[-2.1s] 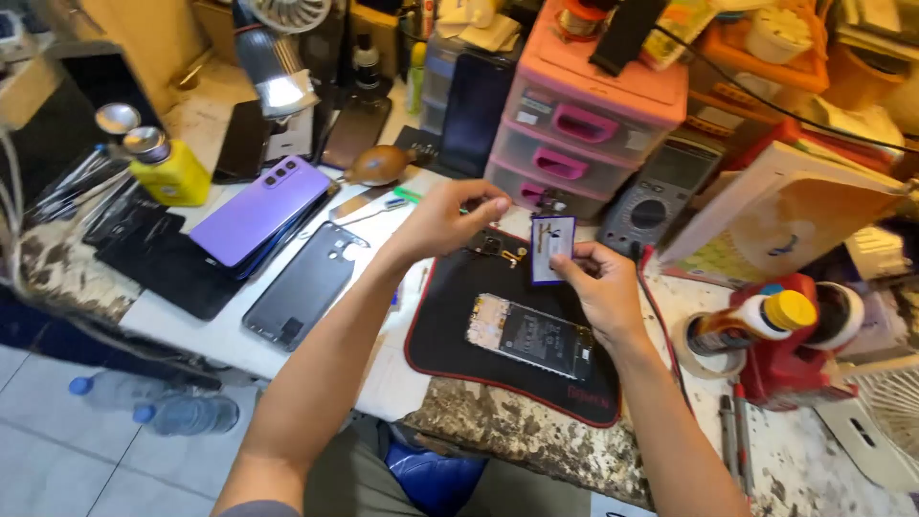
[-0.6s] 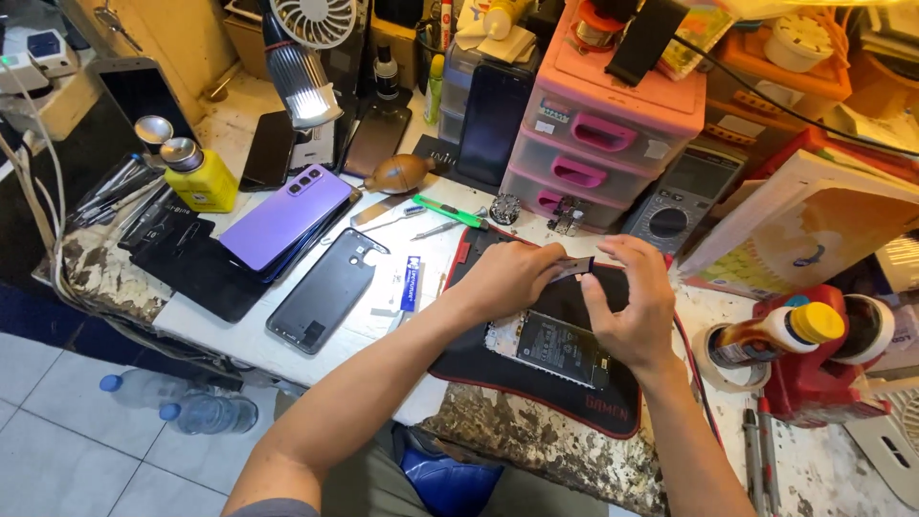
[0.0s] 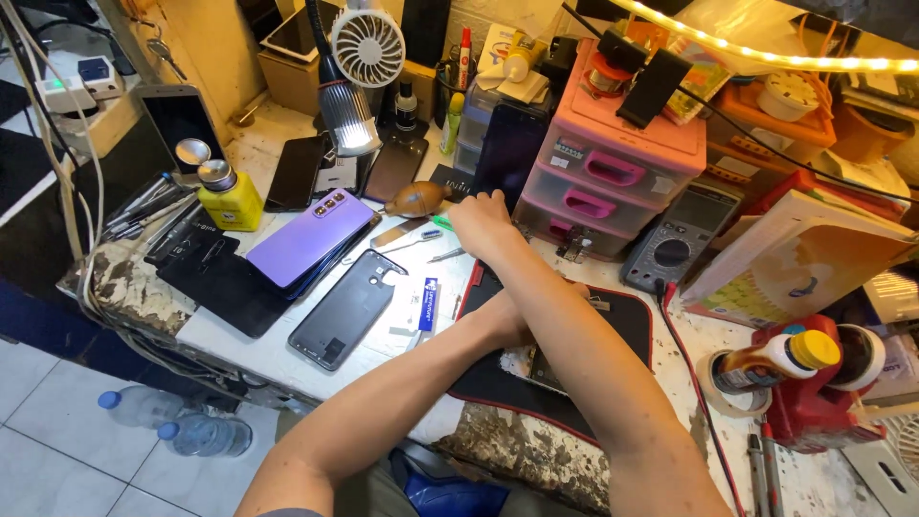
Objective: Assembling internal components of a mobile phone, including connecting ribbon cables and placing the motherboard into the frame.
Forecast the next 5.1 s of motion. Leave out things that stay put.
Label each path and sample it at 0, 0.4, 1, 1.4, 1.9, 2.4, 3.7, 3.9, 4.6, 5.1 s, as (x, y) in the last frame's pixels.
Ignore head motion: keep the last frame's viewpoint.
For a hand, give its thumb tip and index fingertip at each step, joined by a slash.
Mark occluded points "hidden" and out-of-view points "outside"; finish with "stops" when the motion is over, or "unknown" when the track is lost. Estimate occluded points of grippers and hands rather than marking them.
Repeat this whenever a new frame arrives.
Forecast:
small white packet with purple border: (583, 278) (579, 270) (584, 273) (579, 266) (571, 276) (579, 270) (581, 273) (580, 270) (571, 262) (579, 264)
green-handled craft knife: (442, 221) (599, 205) (606, 278) (598, 280) (597, 281) (620, 276) (597, 283) (597, 282) (623, 276) (594, 285)
left hand: (554, 304)/(549, 304) (570, 267)/(575, 274) (584, 262)/(585, 258) (571, 262)/(573, 263) (564, 266)/(566, 270) (569, 267)/(568, 267) (573, 267)/(573, 271) (571, 262)/(571, 268) (565, 250)/(565, 256) (572, 256)/(570, 263)
right hand: (474, 235)/(467, 234) (591, 228)/(596, 229) (589, 300)/(597, 274) (584, 302)/(589, 278) (582, 302)/(583, 284) (609, 301)/(604, 282) (584, 301)/(586, 296) (583, 300)/(585, 296) (610, 292)/(606, 289) (584, 300)/(581, 299)

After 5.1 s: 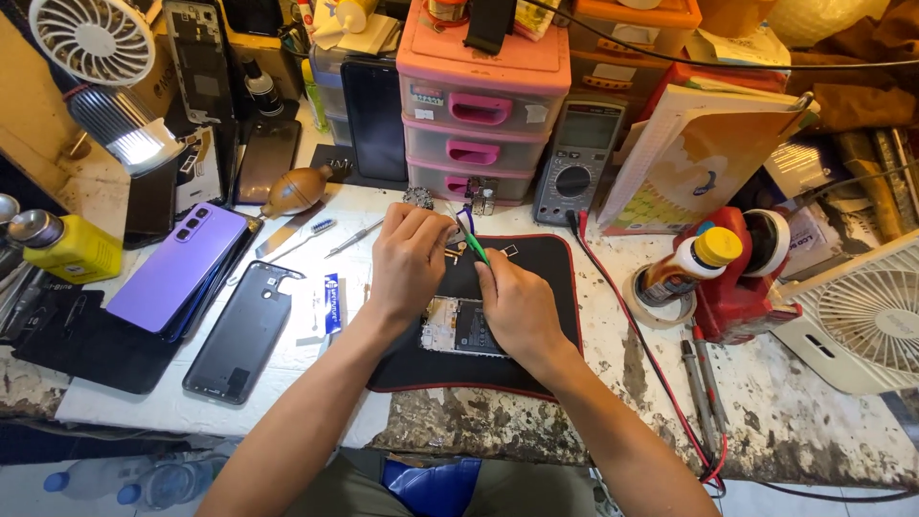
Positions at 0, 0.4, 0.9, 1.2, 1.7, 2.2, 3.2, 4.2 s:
green-handled craft knife: (475, 247) (476, 247) (475, 251) (476, 248) (474, 251) (475, 250) (472, 253) (557, 252)
right hand: (479, 263)/(481, 260) (480, 263)/(482, 259) (476, 269)/(483, 264) (477, 264)/(484, 259) (475, 268)/(483, 264) (478, 267)/(485, 261) (475, 269)/(483, 267) (561, 266)/(568, 269)

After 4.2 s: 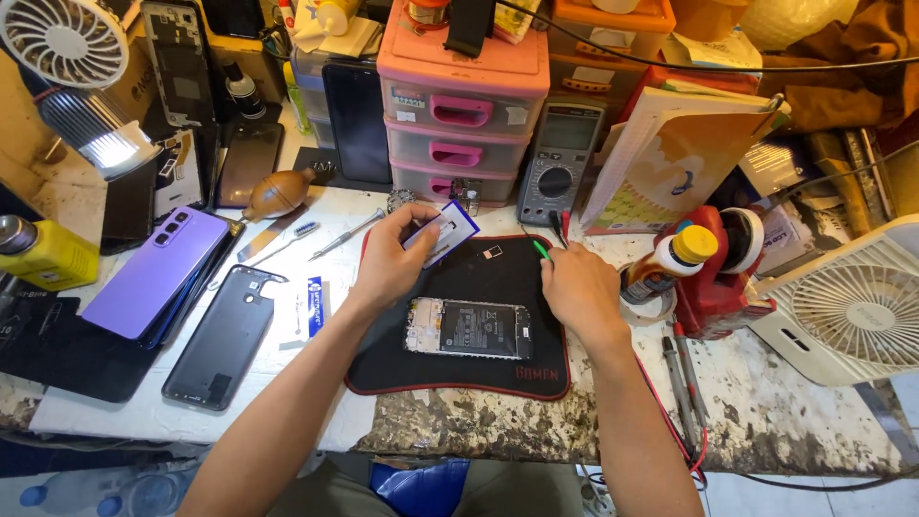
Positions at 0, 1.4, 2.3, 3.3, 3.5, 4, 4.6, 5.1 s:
small white packet with purple border: (442, 233) (491, 249) (481, 250) (476, 248) (474, 251) (470, 254) (464, 243) (556, 238)
green-handled craft knife: (541, 250) hidden hidden (565, 302) stops
left hand: (436, 228)/(441, 216) (468, 258)/(471, 217) (460, 249)/(465, 249) (459, 249)/(464, 246) (462, 258)/(466, 257) (463, 258)/(457, 259) (459, 243)/(458, 249) (412, 211)/(419, 208)
right hand: (545, 264)/(552, 267) (480, 259)/(479, 246) (482, 244)/(477, 235) (486, 253)/(487, 252) (485, 254)/(484, 256) (482, 254)/(474, 251) (486, 247)/(472, 227) (548, 239)/(549, 218)

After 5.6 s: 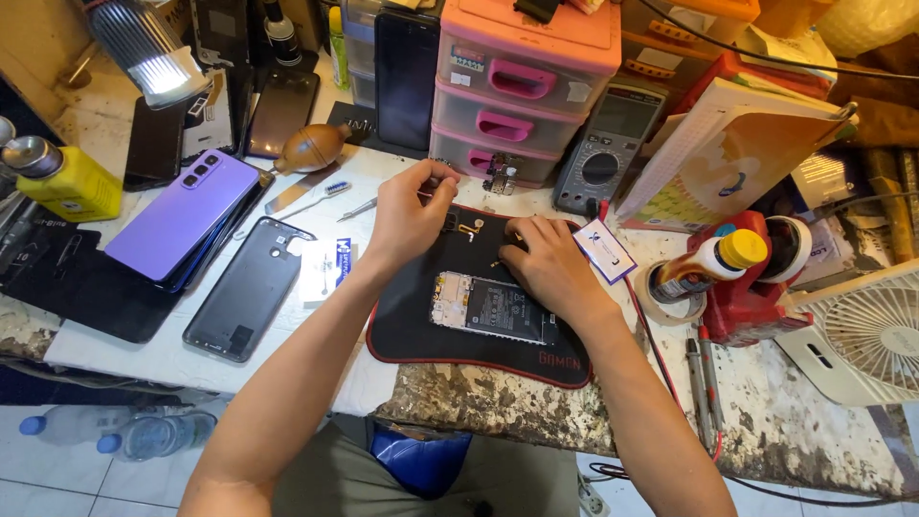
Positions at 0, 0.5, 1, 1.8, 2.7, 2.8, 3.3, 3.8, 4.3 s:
small ribbon flex cable: (495, 261) (506, 246) (518, 229) (512, 226) (509, 234) (509, 233) (508, 222) (515, 226) (515, 225)
left hand: (449, 184)/(456, 182) (460, 192)/(467, 192) (507, 237)/(514, 237) (508, 231)/(512, 236) (507, 237)/(510, 233) (508, 234)/(508, 231) (499, 227)/(496, 222) stops
right hand: (504, 255)/(507, 254) (498, 253)/(504, 254) (520, 229)/(515, 223) (514, 236)/(509, 233) (518, 247)/(509, 246) (521, 241)/(511, 239) (509, 237)/(509, 235) stops

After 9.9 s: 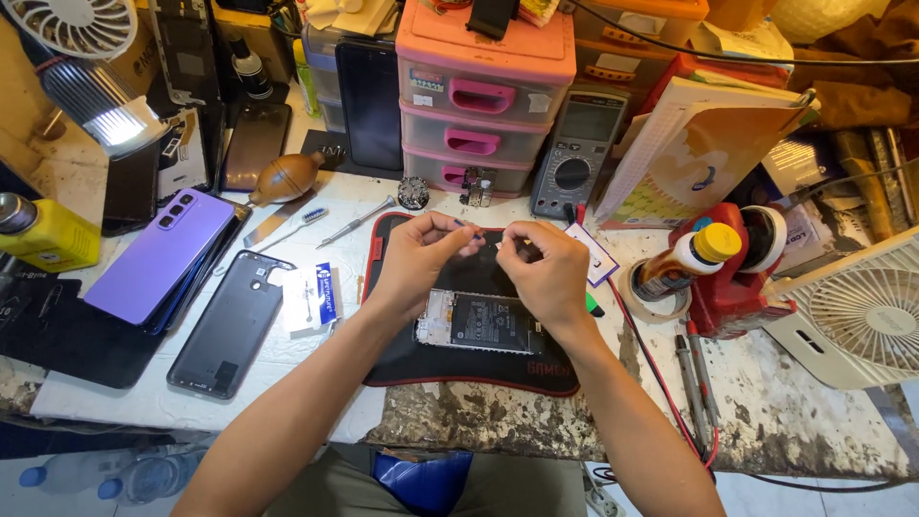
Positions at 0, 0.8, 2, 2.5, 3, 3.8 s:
left hand: (472, 230)/(468, 230) (457, 218)/(464, 220) (480, 250)/(487, 243) (484, 243)/(490, 252) stops
right hand: (507, 241)/(505, 243) (566, 205)/(577, 217) (496, 248)/(492, 240) stops

